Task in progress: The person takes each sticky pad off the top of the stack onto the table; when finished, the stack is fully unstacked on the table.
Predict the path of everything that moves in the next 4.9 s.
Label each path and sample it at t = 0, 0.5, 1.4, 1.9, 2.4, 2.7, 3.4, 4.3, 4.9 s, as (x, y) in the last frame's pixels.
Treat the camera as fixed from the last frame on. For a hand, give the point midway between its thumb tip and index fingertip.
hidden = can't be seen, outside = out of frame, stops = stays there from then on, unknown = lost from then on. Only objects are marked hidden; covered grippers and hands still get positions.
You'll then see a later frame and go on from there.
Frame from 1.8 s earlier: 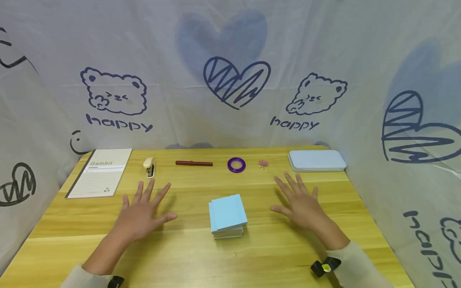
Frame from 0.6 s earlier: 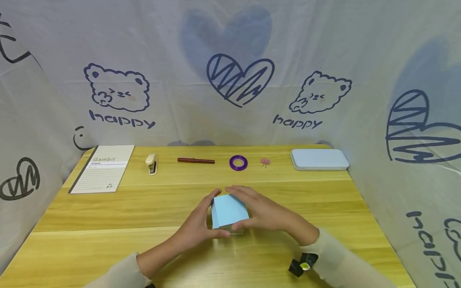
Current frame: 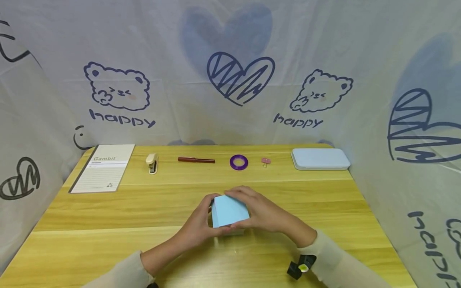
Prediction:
blue sticky pad: (231, 210) (246, 192) (254, 183) stops
pink sticky pad: hidden (231, 210) (231, 210) (231, 210) (231, 210) (231, 210) (231, 211) (252, 195) (280, 180)
right hand: (226, 205) (240, 189) (248, 180) (248, 180) (243, 181) (237, 189) (228, 205) (249, 192) (274, 177)

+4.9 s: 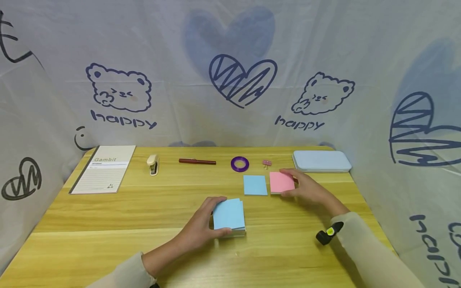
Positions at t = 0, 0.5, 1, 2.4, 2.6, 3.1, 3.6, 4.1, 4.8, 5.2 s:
blue sticky pad: (228, 214) (228, 214) (228, 214) (228, 214) (229, 214) (234, 211) (271, 196) (307, 186) stops
right hand: (275, 179) (276, 182) (276, 182) (228, 211) (228, 210) (233, 207) (268, 193) (301, 184) stops

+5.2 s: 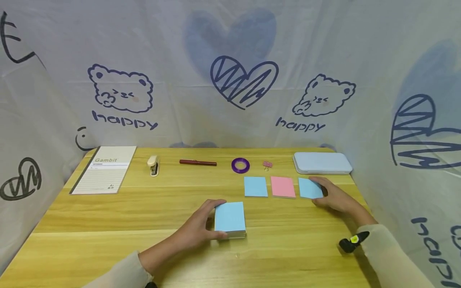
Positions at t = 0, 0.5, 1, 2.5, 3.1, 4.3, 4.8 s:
blue sticky pad: (230, 217) (230, 217) (230, 217) (233, 216) (263, 212) (259, 218) (257, 218)
right hand: (304, 187) (296, 187) (258, 202) (235, 212) (261, 208) (257, 213) (253, 208)

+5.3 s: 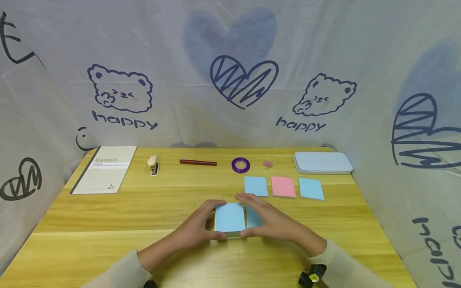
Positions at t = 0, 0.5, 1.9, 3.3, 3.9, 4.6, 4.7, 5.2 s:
blue sticky pad: (230, 218) (230, 217) (289, 215) stops
right hand: (235, 211) (229, 214) (286, 211) (285, 215) (264, 211) (231, 214) stops

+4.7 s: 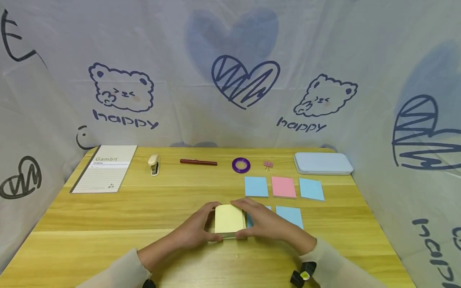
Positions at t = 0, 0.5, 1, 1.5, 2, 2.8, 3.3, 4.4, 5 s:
yellow sticky pad: (229, 218) (231, 219) (242, 216) (274, 215) (313, 218) (321, 220) stops
right hand: (231, 214) (232, 213) (243, 211) (272, 209) (307, 212) (314, 216) (315, 214) (266, 207) (235, 215)

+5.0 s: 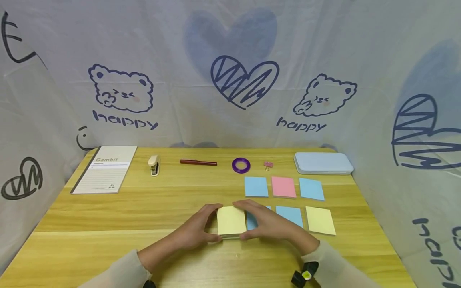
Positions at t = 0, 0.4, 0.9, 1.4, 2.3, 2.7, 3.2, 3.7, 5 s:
yellow sticky pad: (232, 221) (232, 220) (246, 225) (264, 249) (263, 260) stops
yellow sticky pad: hidden hidden (231, 221) (231, 221) (231, 221) (231, 221) (231, 221) (232, 222) (288, 245)
right hand: (235, 215) (233, 216) (246, 220) (263, 243) (263, 252) (255, 228) (236, 211) (231, 217) (283, 239)

